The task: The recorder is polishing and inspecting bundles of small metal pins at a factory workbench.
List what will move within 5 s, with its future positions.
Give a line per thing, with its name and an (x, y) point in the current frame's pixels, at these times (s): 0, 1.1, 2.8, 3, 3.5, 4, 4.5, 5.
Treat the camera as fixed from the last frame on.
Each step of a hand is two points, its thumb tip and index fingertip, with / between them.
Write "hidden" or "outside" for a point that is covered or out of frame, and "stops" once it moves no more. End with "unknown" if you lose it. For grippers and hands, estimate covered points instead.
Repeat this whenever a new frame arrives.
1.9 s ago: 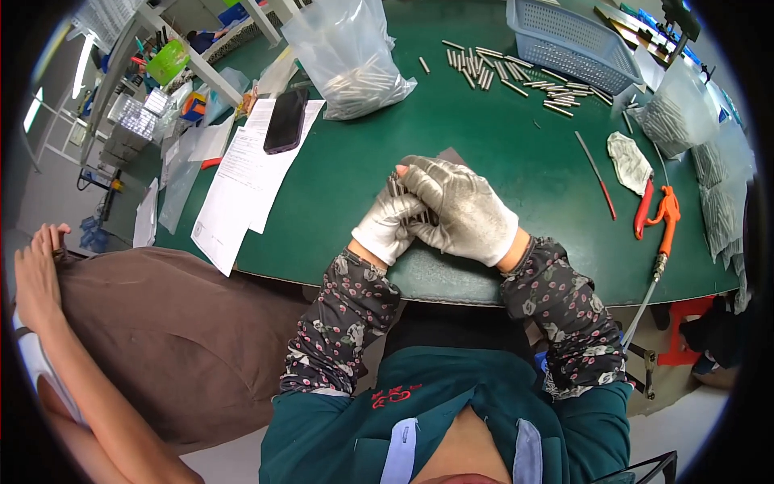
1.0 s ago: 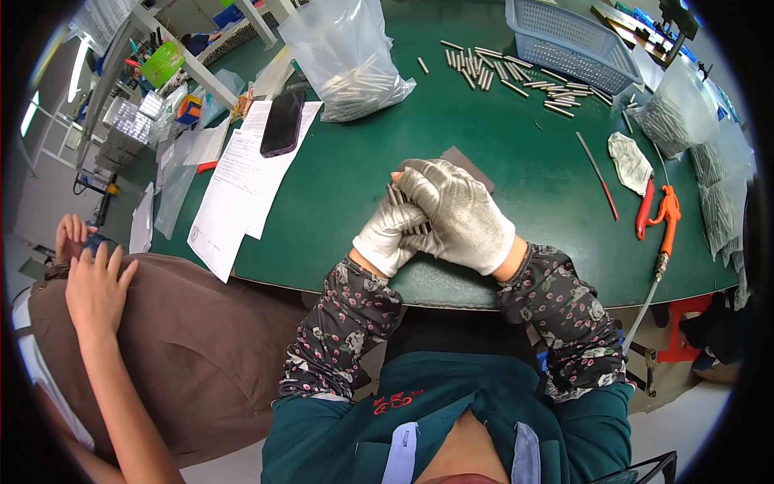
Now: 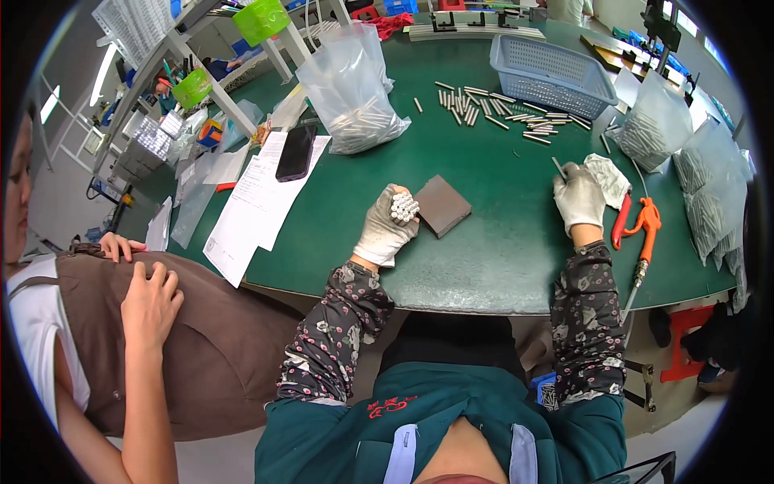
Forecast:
bundle of metal pins: (404, 207) (407, 212) (417, 218) (412, 216) (413, 217) (406, 218) (407, 211) (412, 212)
flat file with red handle: (566, 179) (455, 198) (459, 192) (446, 197) (450, 200) (445, 210) (446, 210) (455, 199)
left hand: (418, 223)/(409, 200) (417, 224)/(412, 202) (427, 231)/(422, 203) stops
right hand: (556, 177)/(563, 169) (438, 188)/(451, 191) (429, 188)/(443, 193) (429, 189)/(444, 193) (423, 187)/(442, 199) (416, 203)/(429, 208) (420, 203)/(440, 208) (435, 187)/(446, 192)

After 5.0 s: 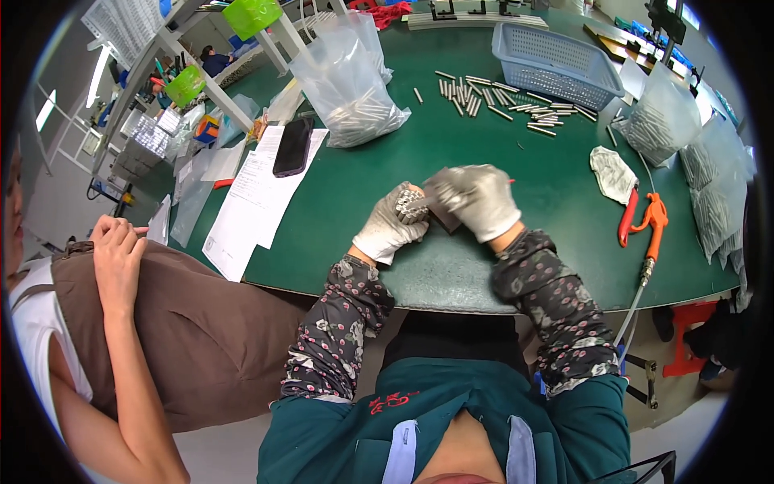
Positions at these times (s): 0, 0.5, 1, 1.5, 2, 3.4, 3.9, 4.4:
flat file with red handle: (455, 195) (469, 185) (478, 180) (467, 184) (464, 187) (488, 174) (516, 174) (451, 221)
right hand: (434, 181)/(446, 186) (453, 172)/(463, 183) (461, 164)/(482, 181) (452, 168)/(463, 174) (442, 175)/(460, 184) (476, 164)/(487, 172) (519, 204)/(514, 193) (471, 254)/(455, 221)

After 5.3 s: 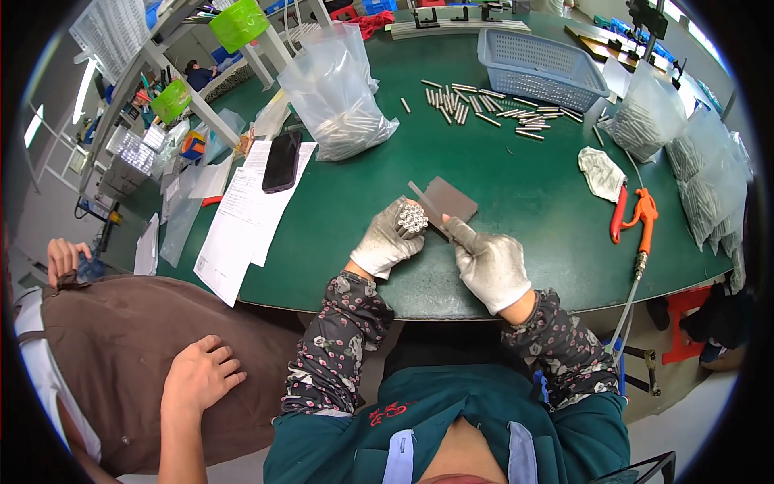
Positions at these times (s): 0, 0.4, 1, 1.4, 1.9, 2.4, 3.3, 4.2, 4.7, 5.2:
bundle of metal pins: (411, 220) (419, 219) (425, 218) (422, 216) (432, 213) (442, 208) (434, 211) (423, 216) (410, 225) (420, 215)
flat file with red handle: (443, 218) (436, 214) (444, 201) (433, 203) (445, 194) (262, 343) (189, 348) (215, 340) (201, 346) (294, 308)
left hand: (424, 243)/(421, 211) (434, 241)/(433, 206) (429, 241)/(431, 210) (428, 235)/(428, 204) (436, 235)/(434, 202) (418, 237)/(412, 216) (254, 329)/(255, 333) (290, 347)/(283, 342) (219, 356)/(214, 346) (423, 227)/(417, 197)
right hand: (461, 243)/(448, 218) (454, 239)/(439, 215) (462, 225)/(447, 201) (458, 232)/(439, 207) (465, 224)/(449, 191) (314, 343)/(259, 331) (224, 353)/(192, 337) (252, 341)/(216, 329) (232, 349)/(207, 337) (348, 326)/(291, 300)

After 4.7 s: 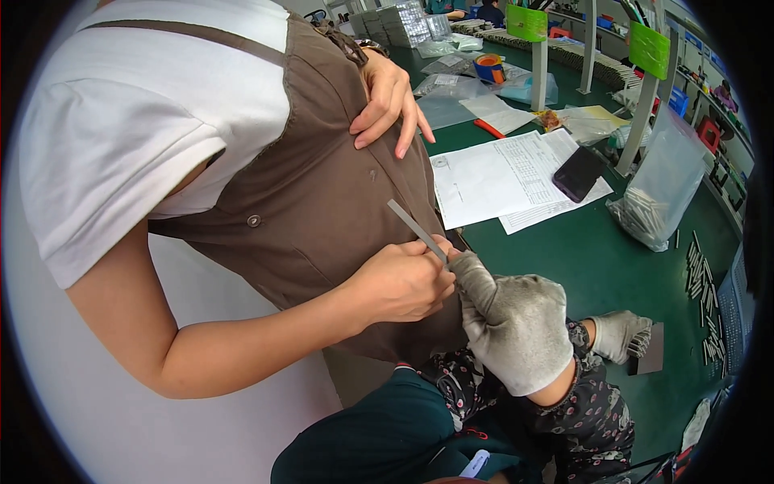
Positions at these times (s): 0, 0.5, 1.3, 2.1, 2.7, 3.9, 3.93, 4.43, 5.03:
bundle of metal pins: (639, 342) (633, 334) (616, 316) (621, 319) (621, 317) (623, 309) stops
flat file with red handle: (447, 261) (553, 321) (640, 369) (629, 359) (628, 358) (642, 330) (642, 334) (631, 344) (644, 334)
left hand: (400, 257)/(407, 247) (628, 343)/(643, 321) (607, 338)/(624, 317) (611, 344)/(630, 324) (611, 343)/(627, 320) (618, 337)/(630, 312) stops
right hand: (476, 296)/(467, 263) (563, 368)/(567, 318) (623, 403)/(641, 380) (612, 386)/(630, 362) (606, 391)/(630, 363) (614, 365)/(640, 336) (614, 368)/(640, 339) (610, 373)/(634, 345) (619, 370)/(645, 341)

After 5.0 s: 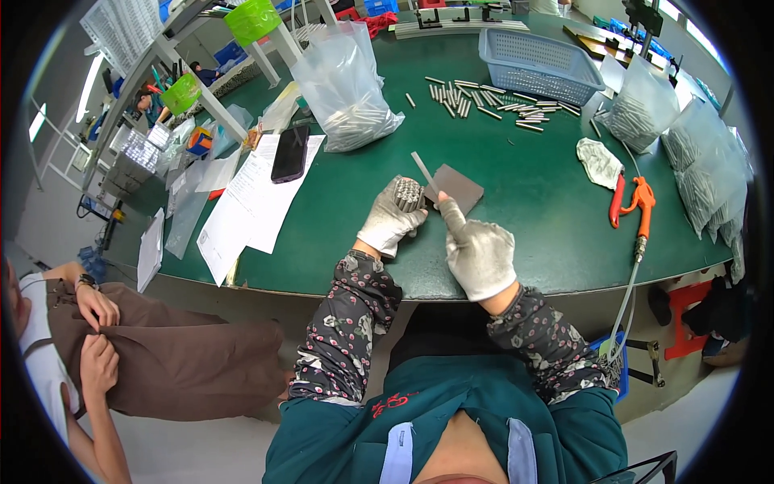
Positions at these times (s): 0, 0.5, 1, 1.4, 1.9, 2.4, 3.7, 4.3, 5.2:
flat file with red handle: (437, 190) (428, 219) (422, 184) (426, 211) (439, 212) (433, 178) (459, 198) (455, 219) (550, 193)
left hand: (428, 217)/(418, 186) (427, 215)/(417, 192) (431, 219)/(424, 195) stops
right hand: (454, 232)/(442, 193) (458, 254)/(434, 215) (457, 217)/(429, 187) (464, 233)/(431, 210) (474, 231)/(443, 207) (461, 214)/(438, 179) (481, 225)/(462, 198) (471, 248)/(455, 220) (501, 202)/(507, 181)

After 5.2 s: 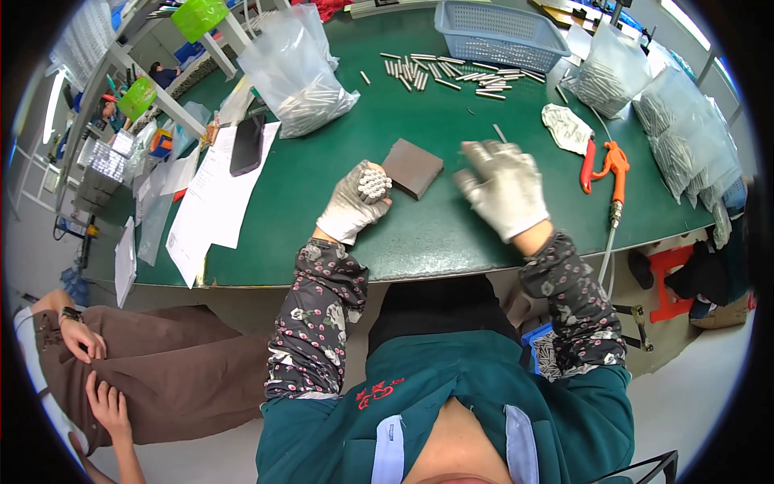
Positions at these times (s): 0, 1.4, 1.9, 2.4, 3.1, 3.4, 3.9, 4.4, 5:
bundle of metal pins: (374, 184) (364, 190) (397, 184) (421, 194) (409, 194) (409, 193) (408, 194) (410, 193) hidden
brown square sanding sponge: (412, 168) (412, 168) (412, 168) (412, 168) (412, 168) (412, 168) (412, 168) (464, 153) (419, 205)
left hand: (391, 205)/(384, 177) (378, 207)/(372, 181) (418, 204)/(402, 172) (441, 217)/(423, 182) (437, 222)/(420, 169) (438, 219)/(420, 167) (435, 220)/(414, 154) (424, 216)/(411, 152) (427, 214)/(412, 149)
right hand: (467, 174)/(473, 152) (559, 180)/(569, 163) (540, 170)/(551, 149) (418, 209)/(431, 178) (416, 208)/(419, 184) (419, 206)/(422, 182) (420, 204)/(418, 183) (458, 156)/(473, 123) (437, 197)/(430, 164)

